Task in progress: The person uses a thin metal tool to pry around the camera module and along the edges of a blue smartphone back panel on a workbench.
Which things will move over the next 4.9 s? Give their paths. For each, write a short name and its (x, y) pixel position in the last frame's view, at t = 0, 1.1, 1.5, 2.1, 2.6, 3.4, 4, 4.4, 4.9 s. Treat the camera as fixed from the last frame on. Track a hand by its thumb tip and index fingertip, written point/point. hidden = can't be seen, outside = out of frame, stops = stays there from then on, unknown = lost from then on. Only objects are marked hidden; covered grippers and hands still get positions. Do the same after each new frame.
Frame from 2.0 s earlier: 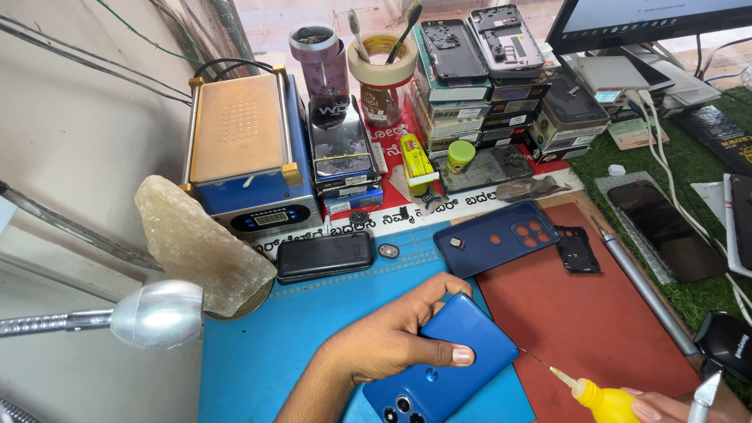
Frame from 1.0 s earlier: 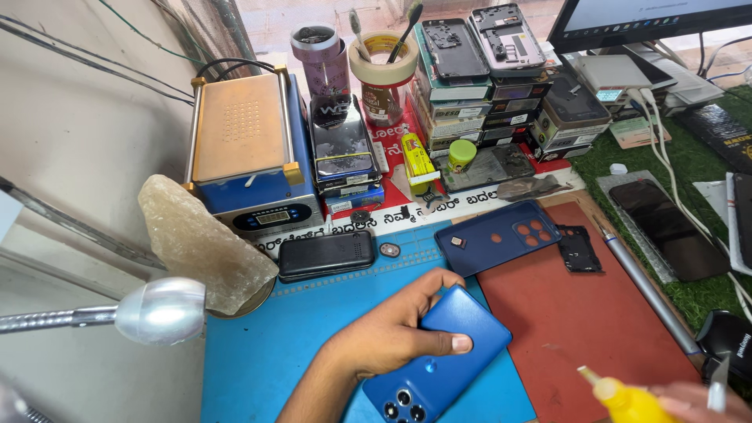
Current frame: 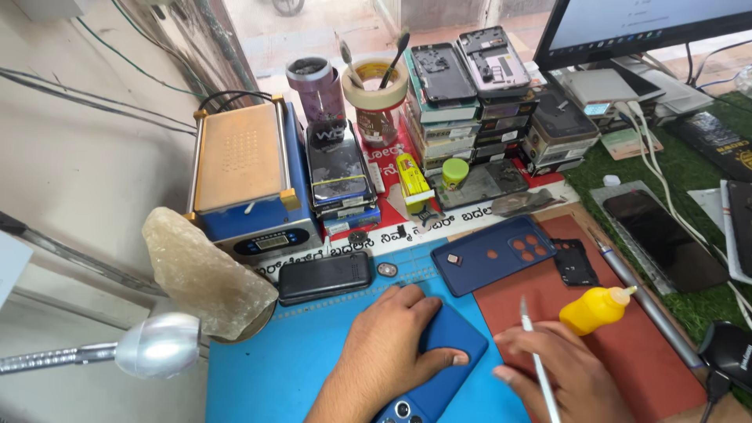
blue smartphone: (430, 370) (434, 373) (433, 384) (429, 384) (430, 386) (427, 385) (427, 386) (434, 336) (451, 355)
silver craft knife: (538, 364) (577, 385) (574, 366) (565, 369) (566, 369) (560, 359) (568, 359) (592, 374) (655, 366)
left hand: (464, 366)/(437, 310) (473, 410)/(455, 323) (477, 404)/(457, 326) (472, 388)/(456, 321) (470, 386)/(456, 322) (468, 380)/(458, 313) (467, 377)/(456, 315) (465, 336)/(425, 295) (486, 374)/(481, 335)
right hand: (507, 370)/(516, 344) (538, 376)/(532, 356) (530, 370)/(526, 361) (517, 368)/(515, 363) (519, 370)/(517, 363) (517, 359)/(512, 358) (529, 356)/(522, 354) (542, 369)/(533, 353) (627, 373)/(588, 357)

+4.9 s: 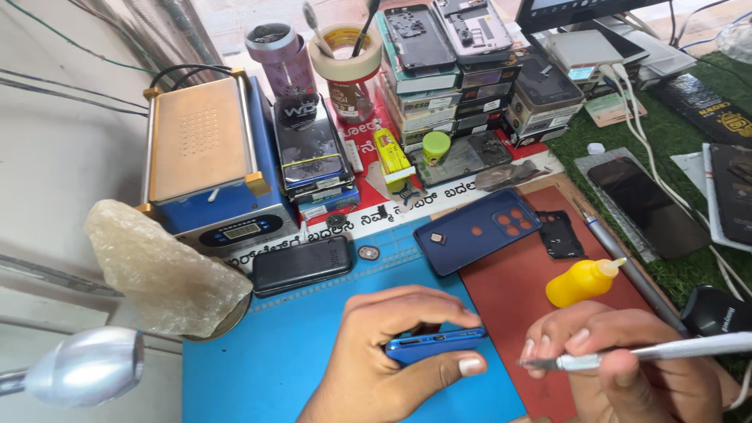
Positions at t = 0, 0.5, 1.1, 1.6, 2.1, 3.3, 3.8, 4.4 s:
blue smartphone: (435, 351) (426, 358) (426, 360) (424, 361) (414, 357) (421, 353) stops
silver craft knife: (652, 352) (633, 381) (630, 399) (587, 422) (519, 322) (620, 349) (620, 348) (612, 365)
left hand: (473, 370)/(467, 328) (461, 374)/(462, 346) (462, 376)/(467, 347) (463, 377)/(466, 346) (457, 366)/(452, 345) (459, 368)/(457, 341) stops
right hand: (623, 361)/(580, 344) (562, 382)/(544, 352) (545, 381)/(536, 354) (509, 397)/(509, 363) (495, 367)/(477, 337) (549, 344)/(528, 337) (554, 342)/(526, 337) (553, 351)/(527, 337)

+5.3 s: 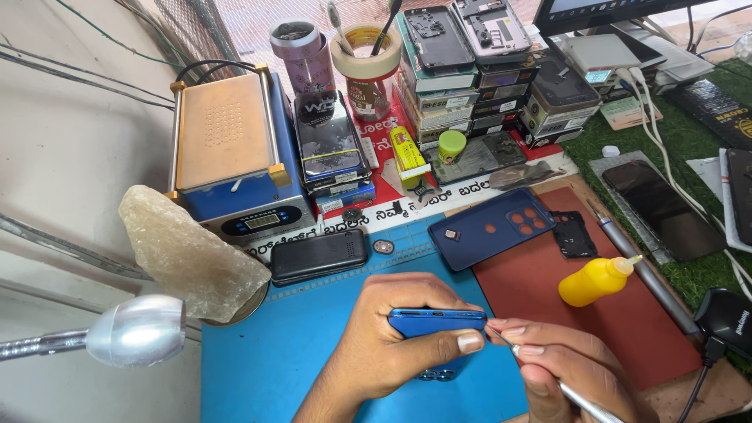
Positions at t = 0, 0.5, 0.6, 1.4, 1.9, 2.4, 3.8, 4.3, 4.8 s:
blue smartphone: (437, 331) (433, 330) (435, 330) (437, 333) (436, 333) (431, 334) (432, 340) (442, 365) (439, 361)
silver craft knife: (564, 389) (625, 358) (618, 372) (600, 381) (631, 357) (596, 342) (571, 300) (586, 316) (567, 288)
left hand: (473, 344)/(469, 325) (471, 340)/(467, 324) (472, 341)/(469, 324) (471, 343)/(465, 327) (471, 341)/(465, 326) (466, 337)/(460, 324) (466, 346)/(461, 329) (466, 343)/(460, 330) (449, 315)/(451, 316)
right hand: (535, 360)/(534, 346) (548, 342)/(531, 335) (553, 348)/(535, 335) (532, 348)/(532, 334) (527, 340)/(520, 333) (542, 336)/(522, 325) (538, 308)/(512, 312) (541, 318)/(515, 315) (508, 299)/(490, 301)

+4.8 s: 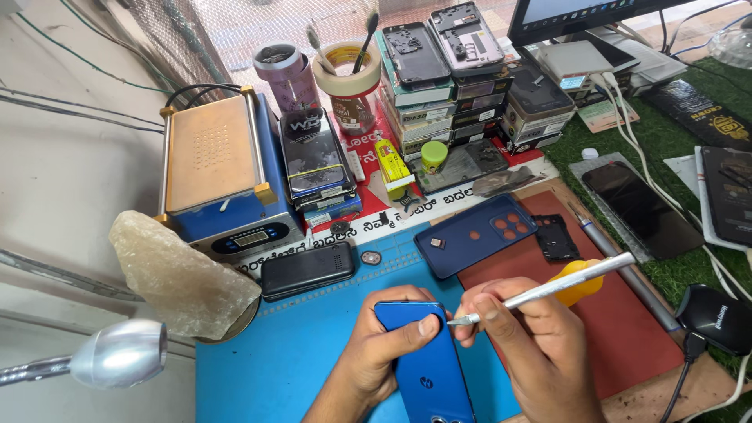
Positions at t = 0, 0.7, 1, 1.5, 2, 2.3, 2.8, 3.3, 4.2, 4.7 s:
silver craft knife: (543, 290) (509, 254) (502, 252) (517, 265) (515, 268) (518, 271) (513, 288) (493, 278) (488, 280) (483, 280)
left hand: (432, 322)/(436, 323) (434, 308)/(437, 315) (437, 316)/(443, 318) (436, 315)/(444, 320) (430, 303)/(437, 318) (431, 301)/(436, 317) (425, 297)/(430, 301) (408, 294)/(419, 280) (414, 299)/(423, 292) (423, 309)/(419, 294)
right hand: (488, 304)/(472, 307) (471, 280)/(459, 295) (472, 278)/(461, 297) (470, 294)/(464, 314) (468, 292)/(457, 306) (468, 295)/(456, 308) (462, 313)/(455, 320) (446, 300)/(439, 300) (445, 302)/(434, 309) (444, 303)/(434, 310)

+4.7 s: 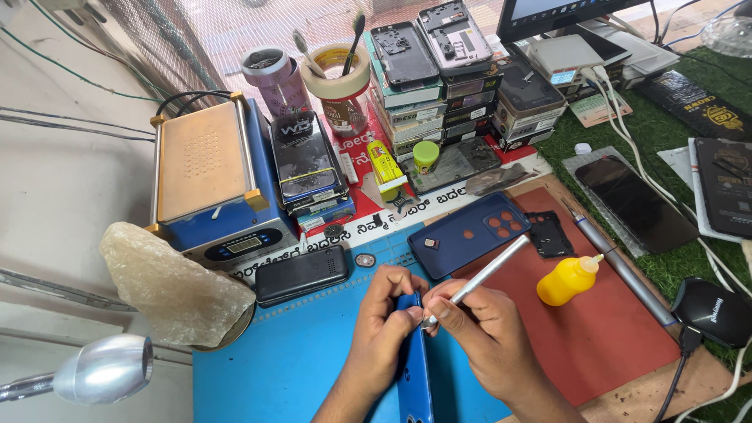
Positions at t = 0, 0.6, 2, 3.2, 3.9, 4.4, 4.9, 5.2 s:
silver craft knife: (476, 280) (475, 278) (460, 275) (457, 276) (466, 286) (470, 274) (457, 275) (456, 270)
left hand: (416, 311)/(412, 295) (412, 306)/(411, 291) (382, 275)/(403, 295) (388, 271)/(403, 294) (384, 274)/(406, 294) stops
right hand: (437, 305)/(427, 312) (433, 304)/(425, 308) (428, 297)/(416, 307) (425, 299)/(413, 306) (429, 305)/(418, 309) (423, 286)/(418, 284) (409, 292)/(409, 287) (411, 295)/(411, 301)

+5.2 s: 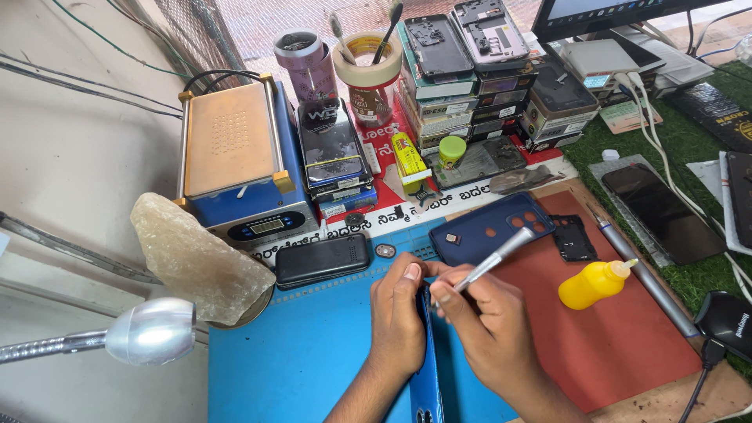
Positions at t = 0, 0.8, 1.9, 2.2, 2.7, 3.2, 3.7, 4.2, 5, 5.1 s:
silver craft knife: (483, 267) (477, 315) (489, 320) (492, 323) (490, 324) (492, 325) (540, 340) (521, 325) (511, 312) (511, 313)
left hand: (408, 266)/(429, 284) (397, 258)/(424, 273) (399, 259)/(420, 288) (400, 260)/(419, 288) (392, 258)/(415, 294) (394, 258)/(413, 295) (426, 273)/(418, 296) (414, 274)/(424, 298) (419, 278)/(427, 297) (420, 279)/(427, 297)
right hand: (436, 289)/(435, 296) (425, 299)/(428, 291) (437, 296)/(443, 285) (435, 298)/(442, 287) (433, 298)/(440, 285) (434, 300)/(439, 285) (487, 322)/(473, 314) (470, 318)/(468, 315) (461, 308)/(457, 293) (462, 309)/(457, 293)

